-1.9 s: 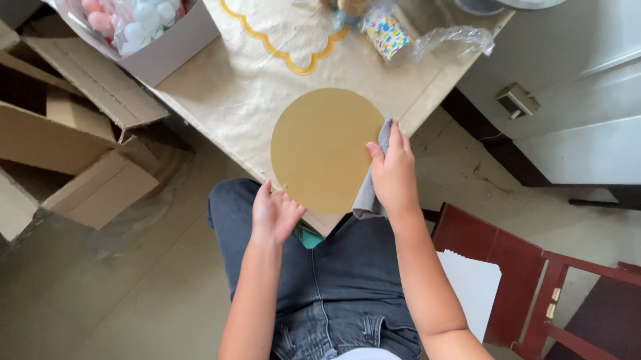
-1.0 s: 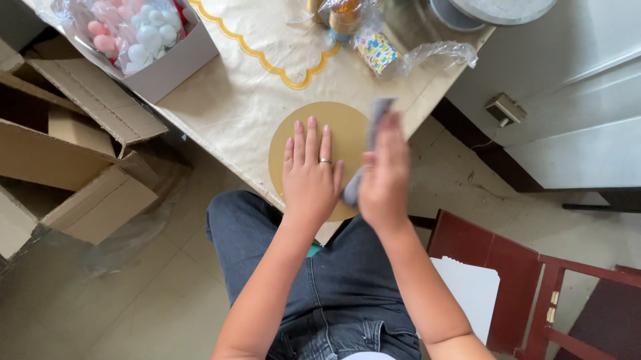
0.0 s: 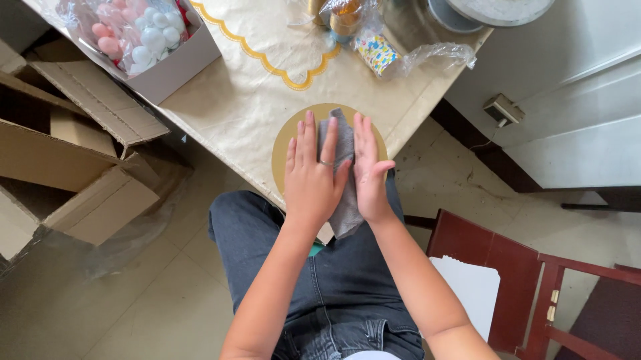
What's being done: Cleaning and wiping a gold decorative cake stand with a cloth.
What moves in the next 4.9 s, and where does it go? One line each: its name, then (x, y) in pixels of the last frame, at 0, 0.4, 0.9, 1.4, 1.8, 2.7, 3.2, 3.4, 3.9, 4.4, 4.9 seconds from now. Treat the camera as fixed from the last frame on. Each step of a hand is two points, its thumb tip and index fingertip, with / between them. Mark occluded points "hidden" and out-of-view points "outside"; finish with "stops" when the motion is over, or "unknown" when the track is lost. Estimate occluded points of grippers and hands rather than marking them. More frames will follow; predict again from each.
gold cake stand: (329, 163) (325, 166) (326, 165) (326, 164) (329, 160) (329, 154) (325, 143) (315, 133) (316, 124) (313, 120) (310, 124)
gray cloth: (342, 175) (322, 164) (322, 179) (322, 174) (331, 173) (336, 172) (348, 135) (335, 122) (338, 118) stops
left hand: (347, 162)/(331, 121) (341, 188)/(337, 152) (341, 206)/(309, 139) (269, 141)/(229, 104) (284, 114)/(286, 121) (279, 111)/(285, 116) (267, 111)/(279, 118) (254, 108)/(274, 115) (258, 97)/(274, 104) (259, 90)/(273, 97) (249, 99)/(267, 105)
right hand: (385, 166)/(365, 117) (385, 168)/(372, 117) (360, 181)/(351, 119) (298, 194)/(303, 137) (294, 207)/(305, 148) (316, 207)/(328, 151) (306, 128)/(337, 88) (291, 120)/(317, 77) (299, 104)/(318, 73) (305, 97)/(317, 70) (292, 90)/(319, 63)

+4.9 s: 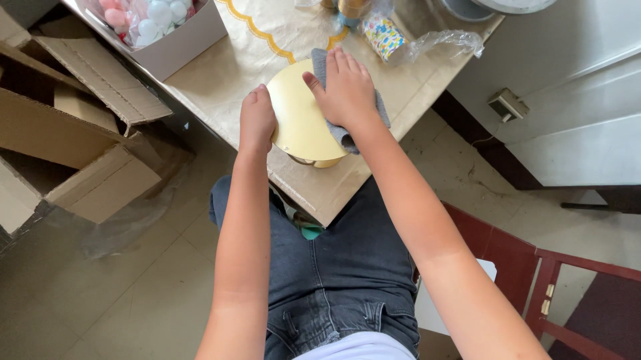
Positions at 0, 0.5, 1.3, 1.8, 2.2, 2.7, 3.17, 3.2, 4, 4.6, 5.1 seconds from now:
gold cake stand: (320, 112) (336, 124) (350, 130) (344, 132) (344, 131) (343, 132) (344, 134) (344, 135) (342, 136) (344, 136) (353, 139)
gray cloth: (345, 104) (358, 115) (348, 157) (365, 126) (332, 117) (356, 117) (378, 137) (378, 138) (367, 123) (341, 126) (334, 139)
left hand: (261, 84)/(278, 92) (279, 92)/(294, 102) (293, 92)/(295, 92) (295, 91)/(297, 96) (286, 94)/(291, 92) (286, 94)/(292, 97) (282, 96)/(294, 96) (282, 96)/(294, 96) (283, 103)/(298, 101) (279, 104)/(294, 99) (256, 91)/(260, 77)
right hand: (305, 76)/(332, 50) (337, 82)/(368, 62) (319, 187)/(335, 129) (332, 103)/(375, 74) (296, 106)/(304, 68) (339, 101)/(352, 65) (368, 118)/(391, 89) (368, 118)/(392, 90) (352, 100)/(383, 72) (296, 123)/(315, 77) (291, 143)/(289, 115)

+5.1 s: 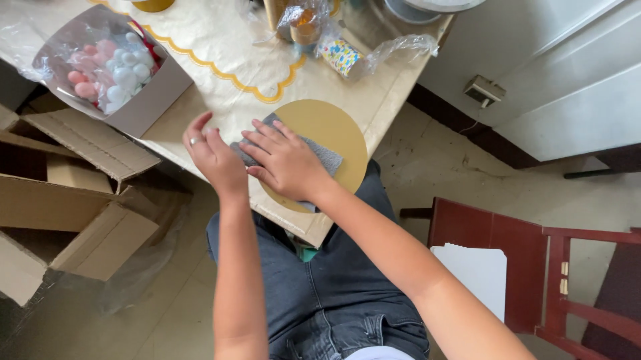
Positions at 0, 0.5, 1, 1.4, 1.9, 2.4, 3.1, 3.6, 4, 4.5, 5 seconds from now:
gold cake stand: (312, 156) (313, 152) (316, 150) (312, 146) (311, 145) (311, 147) (308, 210) (299, 203) (303, 188) (305, 185) (298, 189)
gray cloth: (290, 160) (288, 158) (321, 194) (325, 187) (354, 158) (357, 170) (358, 219) (348, 220) (339, 210) (367, 193) (366, 192)
left hand: (209, 130)/(211, 116) (340, 133)/(321, 96) (339, 133)/(323, 94) (333, 128)/(317, 93) (331, 124)/(311, 91) (329, 128)/(309, 93) (269, 215)/(271, 213) (215, 220)/(247, 241) (267, 201)/(250, 174) (261, 185)/(262, 175) (267, 183)/(265, 161)
right hand: (248, 172)/(243, 146) (255, 176)/(243, 136) (282, 220)/(277, 187) (312, 217)/(318, 176) (351, 149)/(371, 125) (361, 148)/(347, 150) (352, 218)/(345, 209) (347, 227)/(333, 222) (346, 215)/(325, 207) (376, 191)/(376, 178) (318, 196)/(336, 161)

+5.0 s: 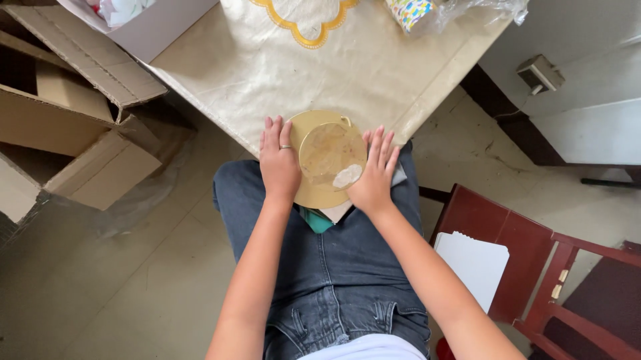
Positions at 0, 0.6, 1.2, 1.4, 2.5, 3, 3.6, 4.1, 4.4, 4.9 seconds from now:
gold cake stand: (320, 159) (322, 155) (324, 157) (323, 156) (324, 149) stops
gray cloth: (395, 174) (342, 108) (396, 134) (383, 161) (334, 194) (293, 157) (335, 190) (358, 180) (315, 180) (362, 198)
left hand: (286, 146)/(288, 121) (286, 143)/(287, 119) (285, 142)/(287, 120) (284, 142)/(286, 121) (286, 136)/(285, 117) (294, 135)/(282, 119) (290, 135)/(288, 116) stops
right hand: (340, 169)/(367, 133) (362, 111)/(340, 95) (396, 140)/(392, 128) (385, 170)/(383, 137) (389, 137)/(340, 139) (349, 113)/(291, 101) (391, 136)/(337, 132) (405, 141)/(351, 131) (364, 130)/(321, 121) (416, 170)/(358, 176)

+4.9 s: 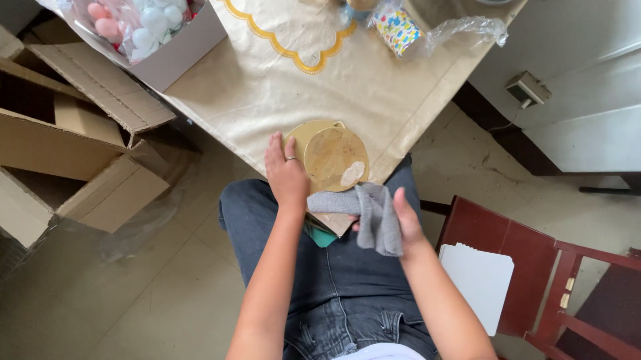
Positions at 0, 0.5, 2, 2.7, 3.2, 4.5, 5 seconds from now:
gray cloth: (366, 212) (354, 211) (329, 153) (376, 176) (352, 193) (334, 183) (333, 138)
right hand: (414, 185)/(361, 191) (359, 202)/(348, 200) (365, 152)/(348, 138) (399, 161)/(366, 145) (382, 171)/(355, 154) (382, 144)/(344, 132) (390, 141)/(347, 128)

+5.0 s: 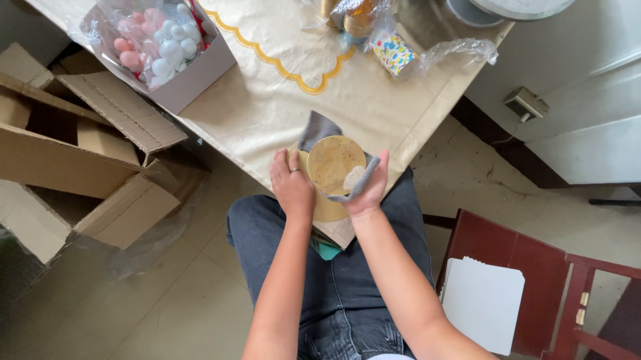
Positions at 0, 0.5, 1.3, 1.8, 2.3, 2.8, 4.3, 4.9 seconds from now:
gray cloth: (333, 152) (325, 204) (370, 187) (367, 147) (368, 171) (325, 140) (392, 137) (392, 139)
left hand: (297, 167)/(293, 153) (304, 170)/(296, 152) (297, 169)/(292, 155) (298, 170)/(295, 156) (299, 170)/(294, 156) (302, 175)/(285, 149) (344, 215)/(324, 194) (336, 182)/(331, 165)
right hand: (387, 153)/(346, 142) (372, 174)/(339, 164) (375, 183)/(359, 165) (323, 181)/(325, 152) (311, 181)/(321, 155) (323, 178)/(317, 156) (362, 155)/(378, 133) (366, 158)/(381, 138)

